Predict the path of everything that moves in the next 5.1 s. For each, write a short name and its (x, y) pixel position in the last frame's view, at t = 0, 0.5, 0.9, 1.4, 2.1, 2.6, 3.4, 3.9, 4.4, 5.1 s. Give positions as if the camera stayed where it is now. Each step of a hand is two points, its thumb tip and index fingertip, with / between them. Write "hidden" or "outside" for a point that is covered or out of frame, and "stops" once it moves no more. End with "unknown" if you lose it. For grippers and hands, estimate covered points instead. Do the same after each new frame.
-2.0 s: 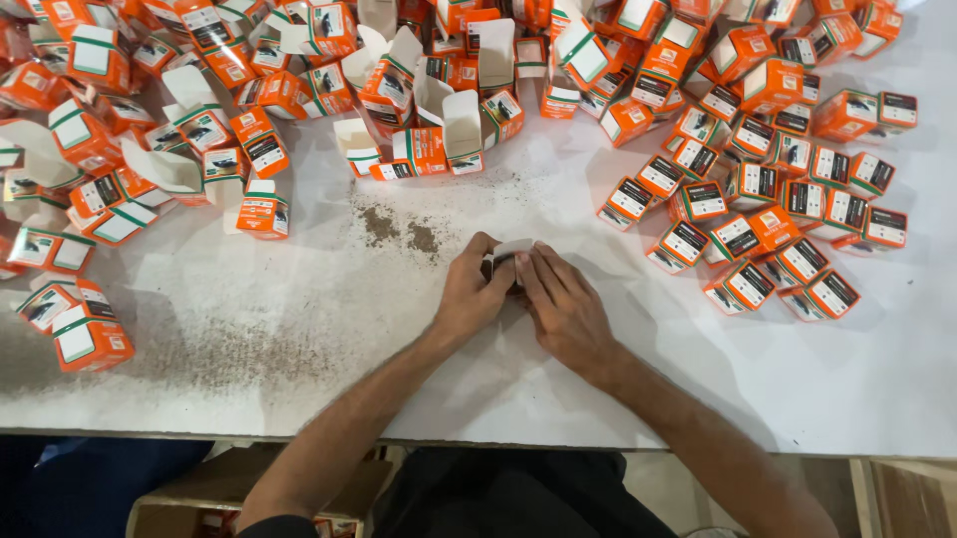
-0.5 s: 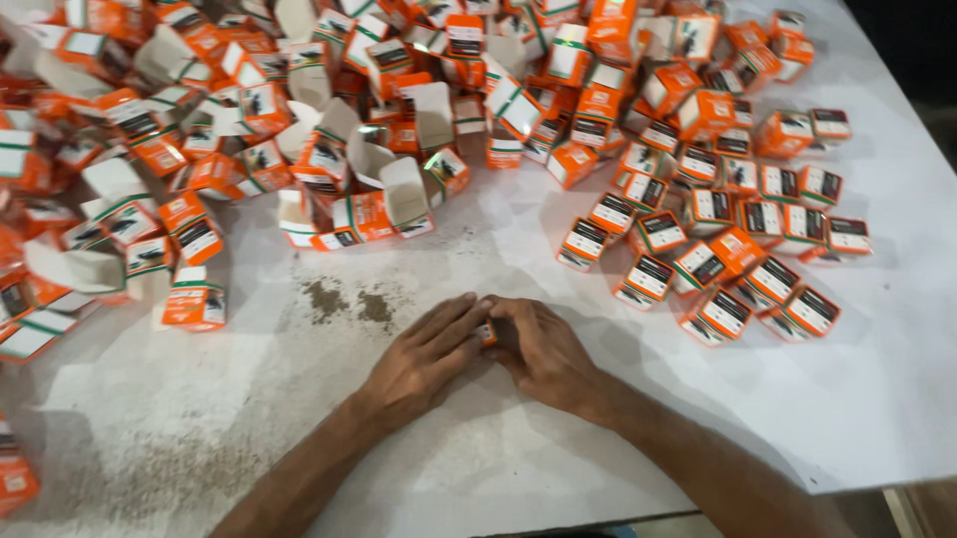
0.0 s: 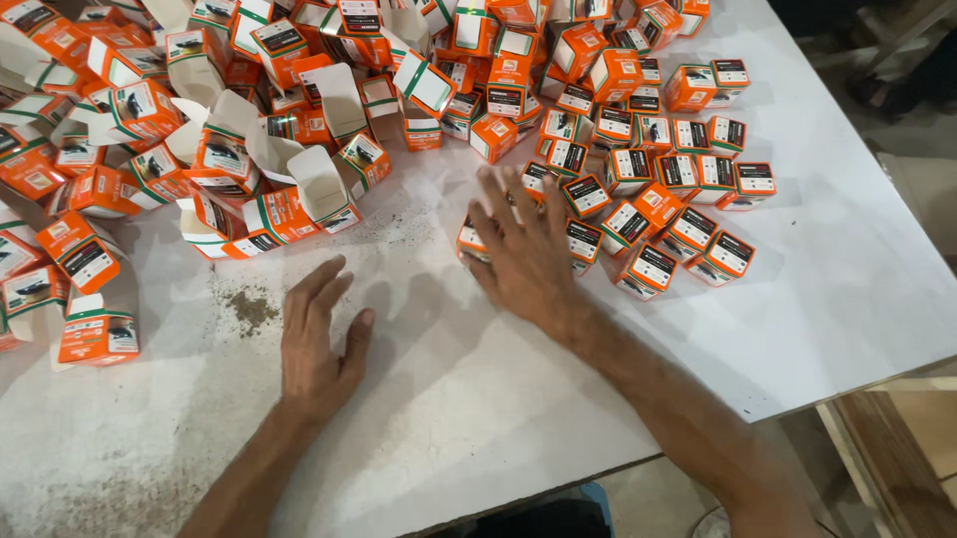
small orange carton: (476, 239) (582, 190) stops
small orange carton: (579, 244) (675, 275) (643, 276) stops
left hand: (369, 315)/(349, 277) (377, 319)/(363, 286) (231, 245)/(179, 207) (361, 244)/(332, 223) outside outside (48, 132)/(20, 98) outside outside (189, 219)/(180, 219)
right hand: (458, 264)/(467, 210) (560, 201)/(593, 146) (420, 334)/(397, 293) (350, 318)/(357, 221) (387, 278)/(381, 239) (407, 283)/(390, 255) (353, 311)/(324, 256) outside (195, 253)/(144, 212) (324, 351)/(298, 304)

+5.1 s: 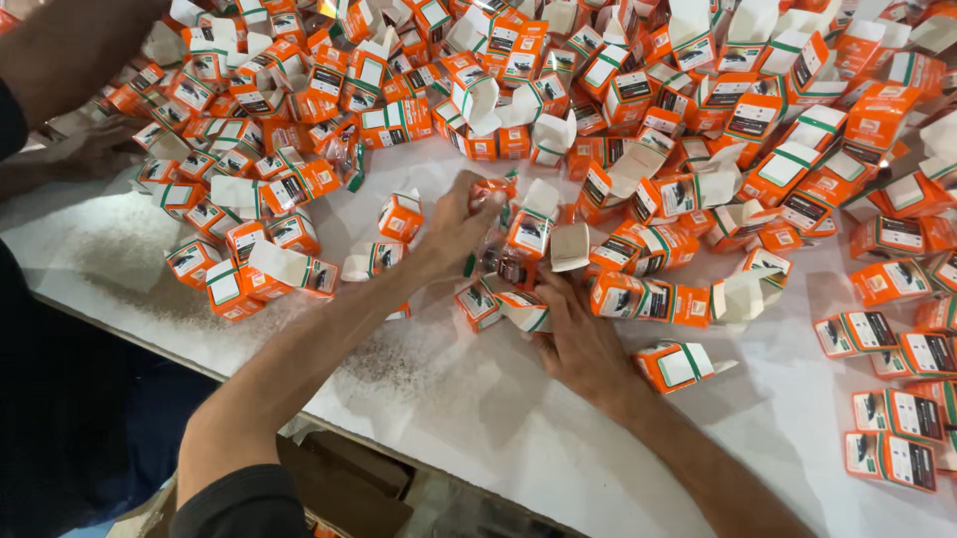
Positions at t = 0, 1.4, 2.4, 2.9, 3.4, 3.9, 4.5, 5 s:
small orange carton: hidden (650, 370) (621, 370) (620, 371) (626, 383) (647, 381) (804, 312) (804, 312)
small orange carton: hidden (600, 282) (600, 282) (600, 282) (600, 282) (600, 282) (647, 375) (625, 355)
orange plastic parts packet: hidden (535, 341) (629, 372) (621, 371) hidden hidden hidden hidden
orange plastic parts packet: hidden hidden (526, 289) (526, 289) (526, 289) (526, 289) (539, 286) (572, 298)
left hand: (501, 191)/(489, 186) (528, 358)/(549, 330) (634, 368)/(624, 327) (608, 360)/(628, 356) (630, 406)/(641, 379) (619, 412)/(623, 394) (509, 318)/(551, 280) (561, 308)/(553, 283)
right hand: (532, 338)/(539, 292) (643, 405)/(679, 352) (624, 412)/(650, 361) (626, 409)/(638, 372) (636, 406)/(667, 376) (651, 406)/(682, 349) (619, 410)/(650, 351) (609, 390)/(633, 342)

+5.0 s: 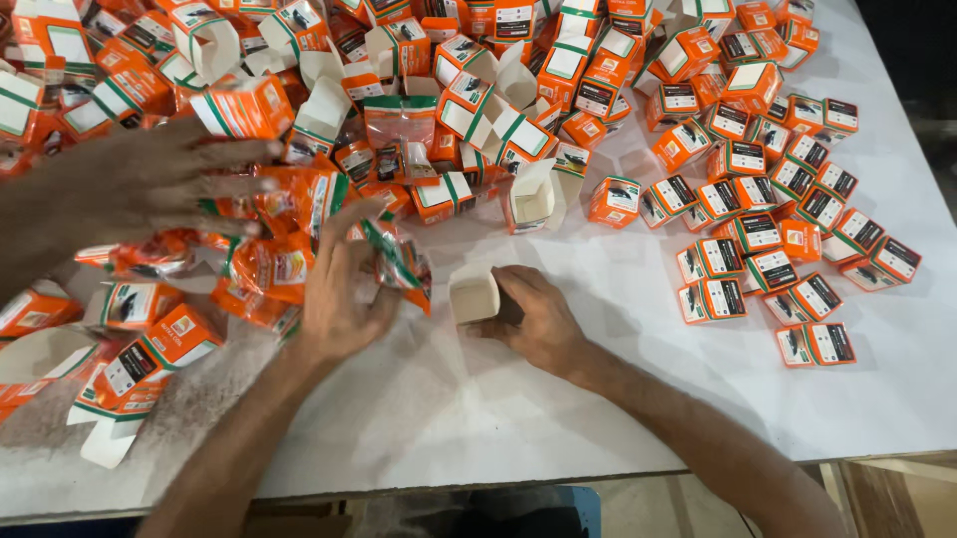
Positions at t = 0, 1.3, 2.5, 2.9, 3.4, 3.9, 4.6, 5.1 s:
small orange carton: (476, 297) (462, 285) (481, 304) (472, 300) (613, 257) (663, 244) stops
small orange carton: (531, 200) (531, 200) (531, 200) (531, 200) (533, 198) (503, 279) (453, 354) (469, 343)
orange plastic parts packet: (396, 262) (458, 288) hidden hidden hidden hidden hidden hidden
orange plastic parts packet: hidden hidden hidden hidden hidden (324, 368) (321, 305) (471, 350)
left hand: (392, 275)/(370, 252) (461, 291)/(457, 284) (458, 327)/(460, 322) (469, 329)/(460, 312) (502, 266)/(517, 216) (460, 372)/(476, 332) (319, 293)/(296, 270) (458, 371)/(471, 340)
right hand: (475, 335)/(483, 280) (477, 325)/(468, 280) (483, 329)/(491, 274) (483, 332)/(489, 307) (572, 282)/(610, 238) (503, 322)/(511, 272) (467, 385)/(457, 324) (492, 366)/(483, 320)

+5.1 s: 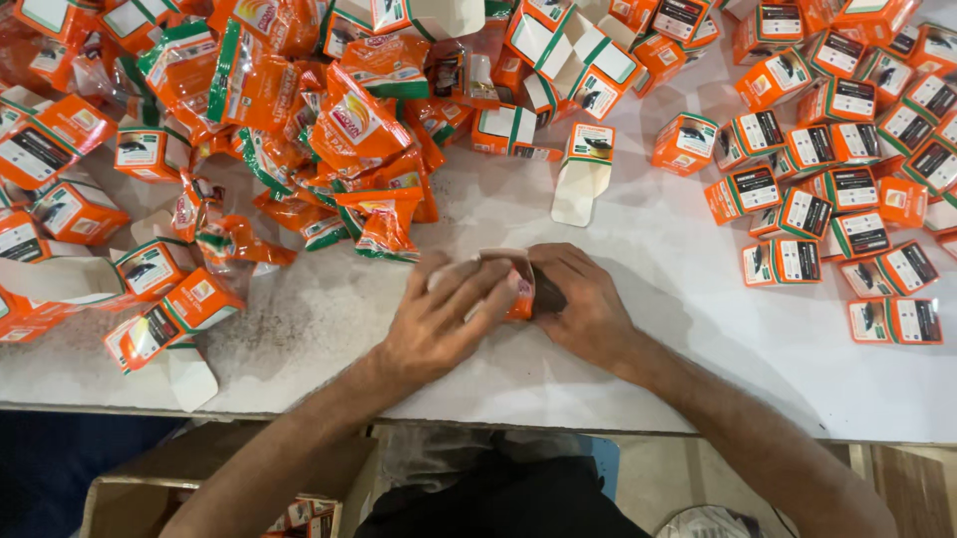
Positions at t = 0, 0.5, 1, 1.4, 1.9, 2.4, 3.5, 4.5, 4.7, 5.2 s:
small orange carton: (511, 284) (511, 262) (510, 267) (516, 273) (527, 276) (704, 178) stops
small orange carton: (586, 158) (586, 158) (586, 158) (586, 158) (586, 158) (611, 157) (515, 260) (503, 258) (504, 257) (510, 264)
orange plastic parts packet: (383, 224) (383, 224) (383, 224) (383, 224) (383, 224) (383, 224) (515, 275) (500, 258) (500, 263) hidden
left hand: (496, 313)/(513, 282) (517, 260)/(491, 211) (501, 255)/(500, 253) (512, 301)/(516, 268) (494, 305)/(506, 293) (578, 193)/(583, 160) (499, 288)/(509, 271) (487, 247)/(493, 251) (507, 254)/(509, 246) (506, 288)/(505, 272)
right hand: (529, 312)/(525, 264) (517, 308)/(532, 237) (517, 302)/(519, 261) (525, 301)/(546, 261) (521, 302)/(539, 250) (625, 229)/(640, 172) (527, 297)/(527, 250) (518, 294)/(514, 257) (518, 294)/(517, 259) (523, 293)/(546, 259)

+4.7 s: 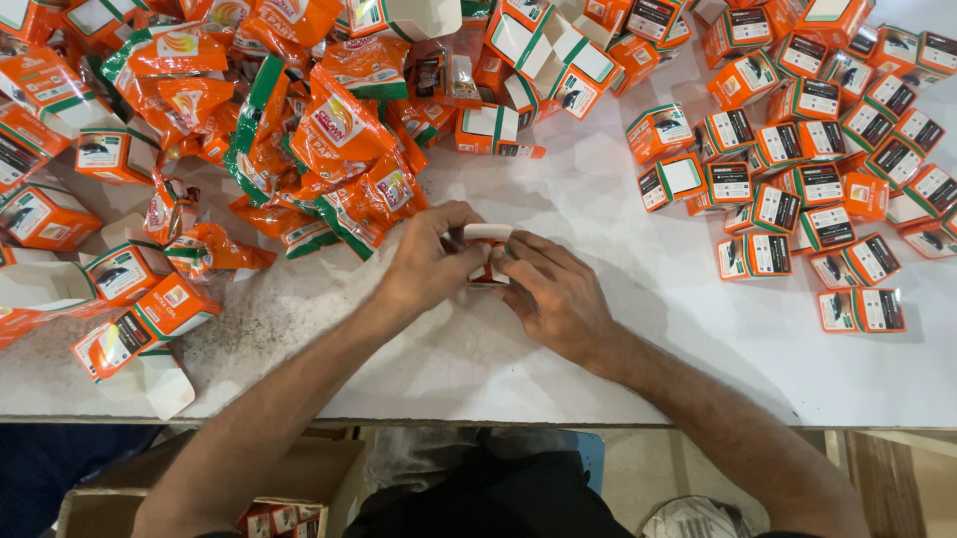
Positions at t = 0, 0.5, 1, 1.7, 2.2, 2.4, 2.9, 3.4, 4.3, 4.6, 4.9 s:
small orange carton: (486, 257) (492, 263) (498, 274) (635, 160) stops
small orange carton: (486, 129) (486, 129) (486, 129) (539, 219) (499, 263) (498, 262) (494, 256) (483, 256) (498, 262) (499, 264) (505, 271)
orange plastic parts packet: (374, 202) (374, 202) (374, 202) (374, 202) (400, 213) (425, 268) (495, 261) hidden hidden hidden hidden
left hand: (489, 254)/(492, 246) (489, 287)/(488, 272) (475, 303)/(482, 290) (518, 294)/(534, 252) (407, 223)/(419, 192) (418, 275)/(421, 266) (492, 276)/(490, 262) (485, 248)/(470, 245) (493, 292)/(506, 268) (485, 291)/(494, 275) (476, 301)/(490, 287)
right hand: (501, 293)/(499, 258) (506, 292)/(528, 258) (498, 299)/(505, 242) (552, 234)/(533, 206) (495, 297)/(508, 240) (498, 298)/(513, 249) (503, 300)/(514, 242) (507, 297)/(494, 258) (511, 295)/(526, 255) stops

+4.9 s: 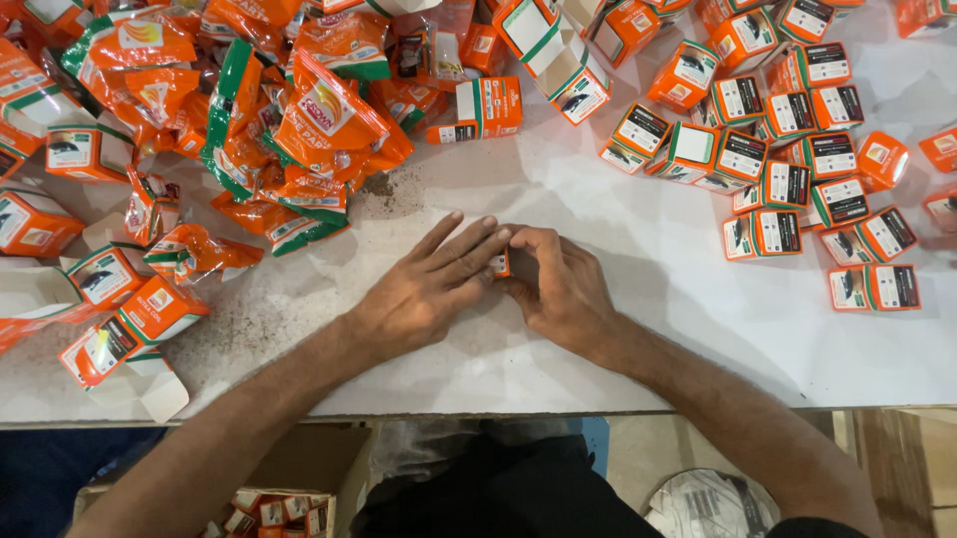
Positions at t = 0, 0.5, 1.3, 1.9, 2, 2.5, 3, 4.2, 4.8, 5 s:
small orange carton: (683, 75) (714, 63) hidden hidden hidden hidden hidden hidden hidden hidden
small orange carton: (499, 260) (642, 128) (662, 113) stops
small orange carton: (577, 91) (577, 91) (584, 182) (509, 239) (513, 250) (503, 236) (493, 229) (506, 245) (637, 141) (637, 141)
small orange carton: (487, 105) (487, 105) (487, 105) (487, 105) (487, 105) (487, 105) (487, 105) (487, 105) (508, 130) (529, 251)
orange plastic parts packet: hidden hidden hidden (457, 218) (503, 269) (512, 241) hidden hidden hidden hidden
left hand: (472, 291)/(485, 277) (491, 185)/(504, 145) (363, 79)/outside (443, 245)/(429, 223) (485, 285)/(475, 278) (505, 248)/(500, 230) (496, 232)/(484, 221) (490, 277)/(497, 257) (506, 171)/(508, 125) (491, 231)/(480, 192)
right hand: (501, 283)/(518, 235) (620, 157)/(652, 95) (547, 226)/(613, 132) (509, 269)/(512, 219) (511, 274)/(509, 222) (509, 276)/(508, 220) (516, 268)/(513, 211) (508, 271)/(523, 224) (541, 232)/(564, 164) (524, 250)/(530, 196)

